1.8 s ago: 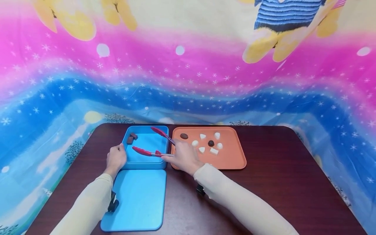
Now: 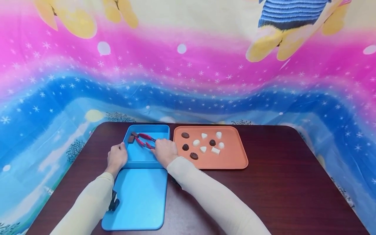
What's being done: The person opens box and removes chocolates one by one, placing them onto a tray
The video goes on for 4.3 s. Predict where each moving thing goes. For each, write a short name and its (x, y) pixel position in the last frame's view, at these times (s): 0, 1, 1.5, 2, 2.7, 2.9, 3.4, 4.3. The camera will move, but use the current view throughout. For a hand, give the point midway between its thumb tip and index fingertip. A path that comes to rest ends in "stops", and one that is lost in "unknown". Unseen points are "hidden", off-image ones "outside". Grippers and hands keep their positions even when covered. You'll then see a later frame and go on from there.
red-tipped metal tongs: (150, 143) (155, 142) (159, 144) (166, 151) (183, 153) (189, 156) (200, 159) (210, 167)
rectangular brown chocolate: (135, 134) (134, 132) (136, 134) (140, 140) (157, 139) (162, 141) (174, 145) (183, 156)
right hand: (156, 150) (161, 147) (167, 150) (174, 157) (192, 161) (197, 161) (209, 165) (220, 173)

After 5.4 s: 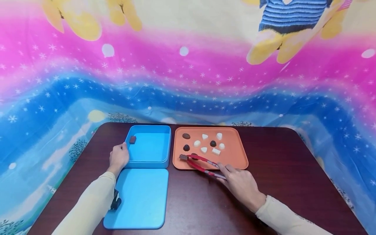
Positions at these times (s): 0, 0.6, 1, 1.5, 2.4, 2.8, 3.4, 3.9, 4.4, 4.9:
red-tipped metal tongs: (209, 167) (209, 167) (209, 161) (208, 164) (206, 161) (207, 160) (202, 157) (192, 152) (182, 149) (173, 145)
right hand: (220, 173) (219, 173) (215, 165) (214, 169) (212, 165) (212, 163) (209, 161) (198, 157) (188, 157) (178, 153)

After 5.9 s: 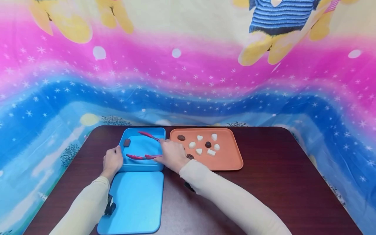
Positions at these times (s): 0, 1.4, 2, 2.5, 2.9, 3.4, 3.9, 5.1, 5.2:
red-tipped metal tongs: (155, 149) (146, 147) (146, 147) (147, 147) (148, 148) (152, 150) (158, 152) (182, 159) (185, 159)
rectangular brown chocolate: (127, 143) (130, 142) (129, 139) (128, 139) (127, 138) (128, 138) (133, 140) (156, 144) (159, 144)
right hand: (157, 151) (151, 149) (151, 152) (152, 154) (153, 154) (157, 155) (164, 158) (190, 164) (192, 164)

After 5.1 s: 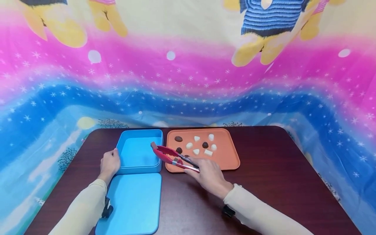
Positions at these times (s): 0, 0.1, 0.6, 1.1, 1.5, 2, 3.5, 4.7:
red-tipped metal tongs: (179, 160) (182, 160) (190, 161) (194, 163) (200, 164) (206, 165) (222, 172) (221, 171)
rectangular brown chocolate: (153, 146) (156, 145) (164, 147) (168, 148) (173, 149) (179, 150) (195, 157) (196, 160)
right hand: (187, 164) (189, 165) (197, 167) (202, 169) (208, 170) (214, 171) (231, 176) (230, 176)

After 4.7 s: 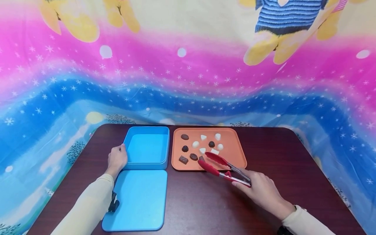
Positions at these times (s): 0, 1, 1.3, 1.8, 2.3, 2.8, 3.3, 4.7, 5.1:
red-tipped metal tongs: (228, 171) (226, 171) (227, 171) (228, 171) (229, 169) (230, 168) (232, 167) (236, 167) (237, 167)
right hand: (237, 177) (235, 178) (236, 177) (237, 176) (238, 175) (240, 174) (242, 173) (243, 173) (245, 172)

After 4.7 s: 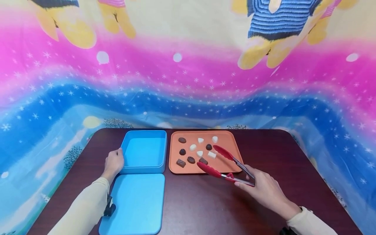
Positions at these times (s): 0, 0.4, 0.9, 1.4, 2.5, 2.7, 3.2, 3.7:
red-tipped metal tongs: (232, 168) (234, 168) (238, 167) (240, 166) (250, 161) (252, 160) (256, 161) (261, 160)
left hand: (121, 154) (121, 154) (121, 154) (121, 148) (120, 141) (121, 139) (129, 138) (137, 142)
right hand: (239, 175) (241, 174) (245, 173) (247, 172) (258, 167) (260, 166) (262, 168) (267, 166)

